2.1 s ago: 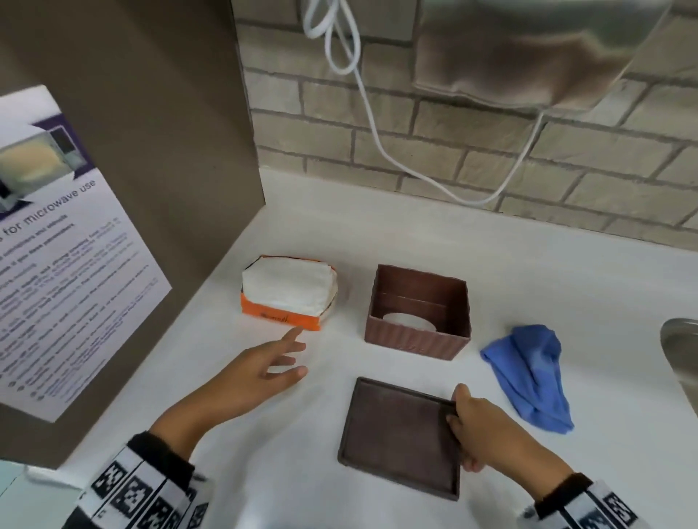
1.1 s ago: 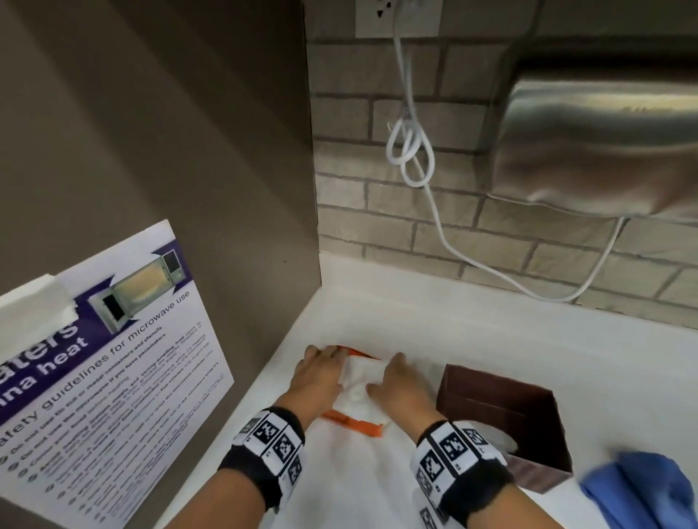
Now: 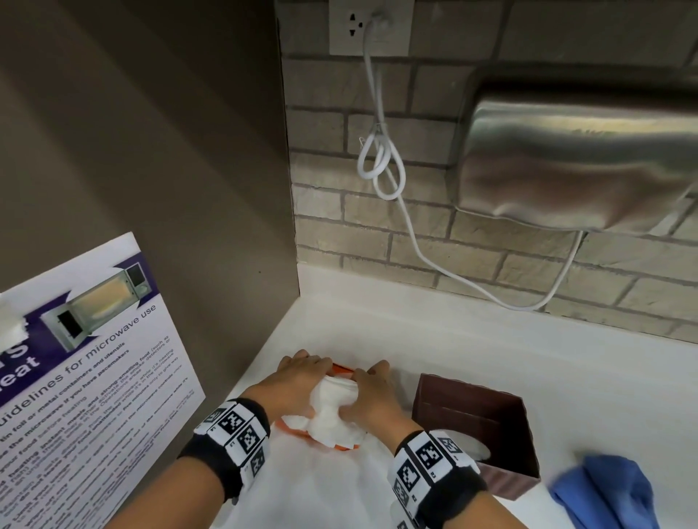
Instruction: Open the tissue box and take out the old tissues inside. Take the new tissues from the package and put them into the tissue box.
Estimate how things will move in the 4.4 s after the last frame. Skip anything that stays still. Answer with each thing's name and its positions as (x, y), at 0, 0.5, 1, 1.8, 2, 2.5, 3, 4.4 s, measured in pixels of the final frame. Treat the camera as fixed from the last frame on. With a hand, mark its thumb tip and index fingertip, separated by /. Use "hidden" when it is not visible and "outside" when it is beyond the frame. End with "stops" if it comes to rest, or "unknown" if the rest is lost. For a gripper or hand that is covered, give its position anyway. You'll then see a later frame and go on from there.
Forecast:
stack of white tissues: (332, 407) (328, 410) (324, 407) (332, 351) (339, 351) (409, 314) (409, 358) (485, 425)
left hand: (312, 408)/(328, 374) (310, 419)/(332, 380) (309, 409)/(315, 373) (312, 331)/(300, 307) (311, 320)/(296, 300) (321, 320)/(348, 346) (386, 342)/(391, 327) (441, 417)/(437, 389)
right hand: (339, 407)/(351, 383) (339, 414)/(341, 380) (339, 408)/(347, 375) (353, 345)/(358, 327) (362, 337)/(366, 323) (442, 309)/(432, 289) (428, 354)/(431, 338) (508, 417)/(520, 397)

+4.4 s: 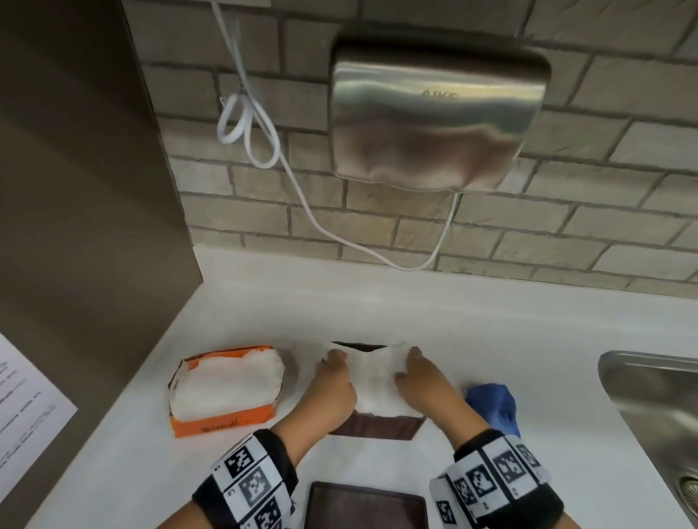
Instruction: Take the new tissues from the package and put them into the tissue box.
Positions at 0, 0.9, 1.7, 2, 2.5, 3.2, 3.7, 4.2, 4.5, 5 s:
orange tissue package: (225, 406) (225, 406) (225, 406) (225, 406) (225, 406) (225, 406) (225, 406) (209, 400) (216, 399) (212, 392)
stack of white tissues: (374, 380) (369, 381) (318, 383) stops
stack of white tissues: (226, 385) (226, 385) (226, 385) (226, 385) (212, 392) (202, 389) (202, 388) (190, 358) (192, 358) (182, 341)
left hand: (341, 380)/(339, 355) (360, 375)/(356, 359) (226, 385)/(236, 376) (229, 395)/(222, 372) (236, 408)/(232, 373) (220, 402)/(237, 357) (214, 395)/(214, 372) (200, 365)/(197, 335) (198, 367)/(201, 338) (201, 329)/(189, 303)
right hand: (401, 369)/(412, 349) (387, 393)/(381, 377) (243, 389)/(231, 365) (248, 389)/(248, 359) (258, 382)/(250, 352) (247, 403)/(260, 361) (247, 391)/(261, 367) (251, 365)/(274, 336) (253, 360)/(265, 336) (252, 328)/(262, 309)

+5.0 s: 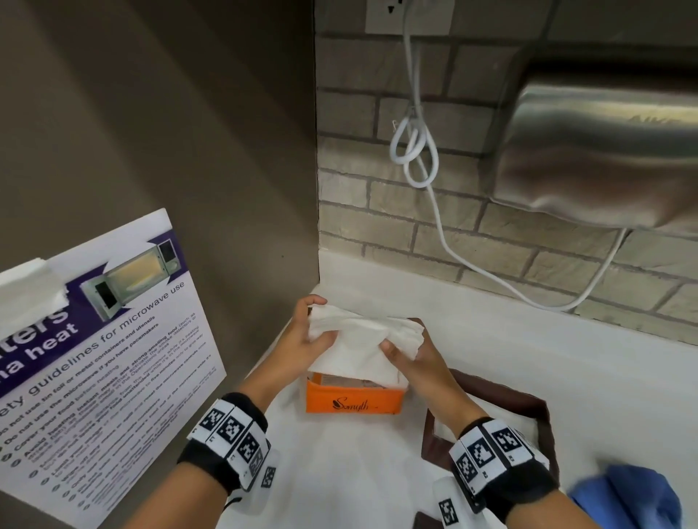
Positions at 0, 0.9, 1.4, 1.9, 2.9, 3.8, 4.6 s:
stack of white tissues: (361, 345) (364, 327) (361, 313) (393, 327) (459, 370) (468, 405) (471, 419)
left hand: (333, 328)/(325, 303) (340, 308)/(326, 282) (331, 281)/(319, 261) (365, 305)/(343, 276) (455, 362)/(442, 336) (453, 365)/(440, 345) (458, 375)/(450, 353)
right hand: (381, 339)/(389, 321) (385, 319)/(396, 305) (362, 330)/(392, 295) (413, 326)/(428, 304) (484, 370)/(513, 344) (495, 365)/(496, 375) (480, 347)/(484, 337)

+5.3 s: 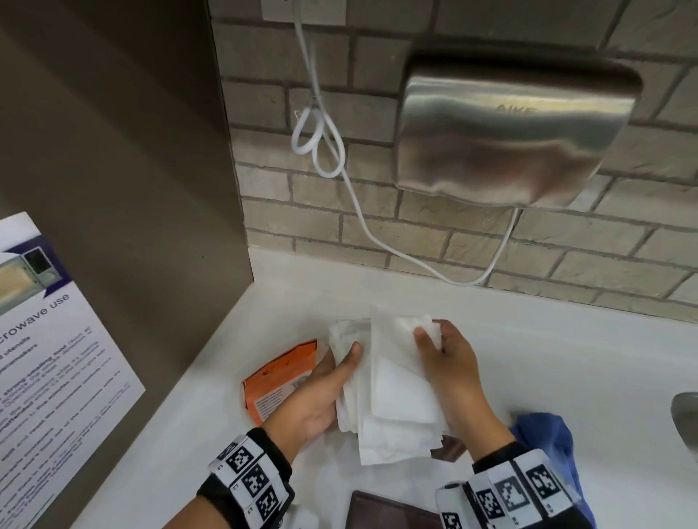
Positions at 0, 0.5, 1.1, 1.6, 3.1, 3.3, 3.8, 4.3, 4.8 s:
stack of white tissues: (387, 390) (384, 390) (388, 388) (377, 387) (390, 379) (395, 369) (388, 380) (390, 373) (392, 379)
left hand: (362, 344)/(365, 337) (365, 355)/(362, 338) (371, 358)/(363, 341) (361, 352)/(355, 338) (356, 334)/(370, 333) (358, 340)/(371, 341) (346, 330)/(358, 330) (358, 330)/(368, 326) (405, 342)/(394, 327)
right hand: (423, 326)/(419, 325) (398, 330)/(406, 338) (404, 339)/(405, 334) (437, 313)/(424, 322) (393, 349)/(409, 320) (413, 336)/(412, 326) (394, 354)/(415, 336) (391, 335)/(406, 320) (417, 316)/(413, 329)

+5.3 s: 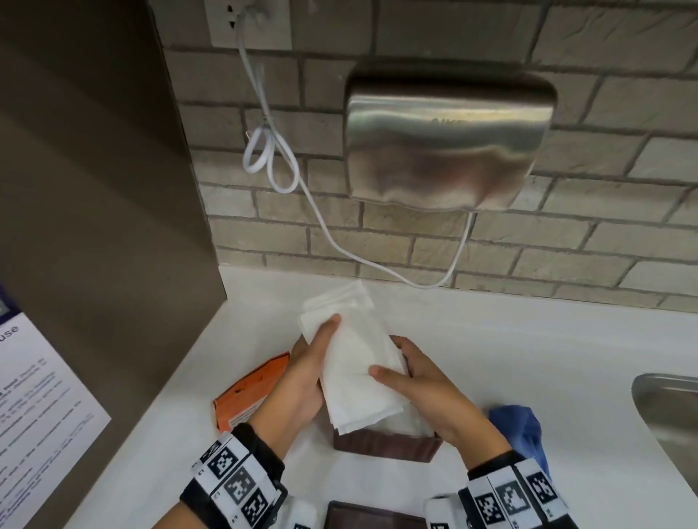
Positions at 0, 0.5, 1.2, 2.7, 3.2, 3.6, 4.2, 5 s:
stack of white tissues: (353, 360) (348, 364) (349, 364) (370, 362) (378, 374) (381, 379) (386, 394) (388, 397)
left hand: (337, 316)/(343, 318) (333, 324)/(347, 323) (323, 319)/(333, 322) (335, 328)/(327, 329) (340, 346)/(337, 364) (336, 367)/(353, 365) (367, 383)/(358, 360) (348, 398)/(361, 365)
right hand: (367, 367)/(376, 336) (347, 391)/(347, 387) (357, 360)/(382, 329) (398, 351)/(404, 338) (418, 355)/(426, 343) (400, 368)/(404, 345) (409, 390)/(399, 366) (414, 439)/(405, 388)

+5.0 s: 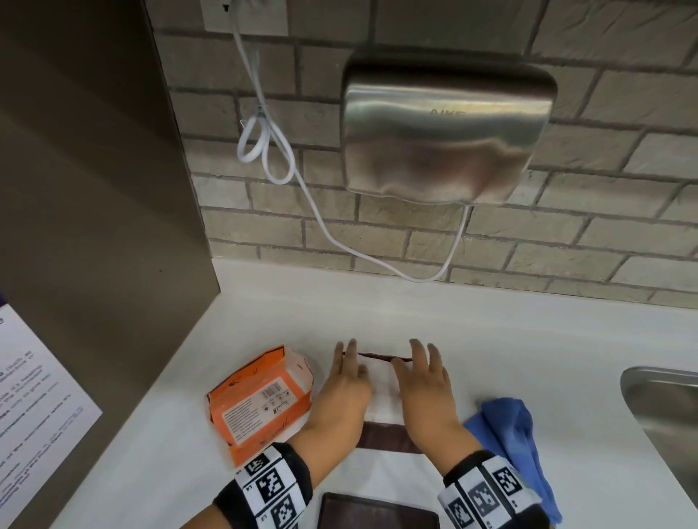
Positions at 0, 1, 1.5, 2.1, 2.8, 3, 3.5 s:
left hand: (343, 391)/(356, 358) (381, 409)/(392, 381) (398, 419)/(384, 375) (376, 423)/(355, 369) (387, 448)/(387, 393) (381, 424)/(372, 401) (350, 399)/(351, 395)
right hand: (408, 432)/(400, 381) (411, 409)/(411, 387) (390, 414)/(381, 377) (413, 394)/(413, 378) outside outside (402, 394)/(396, 370)

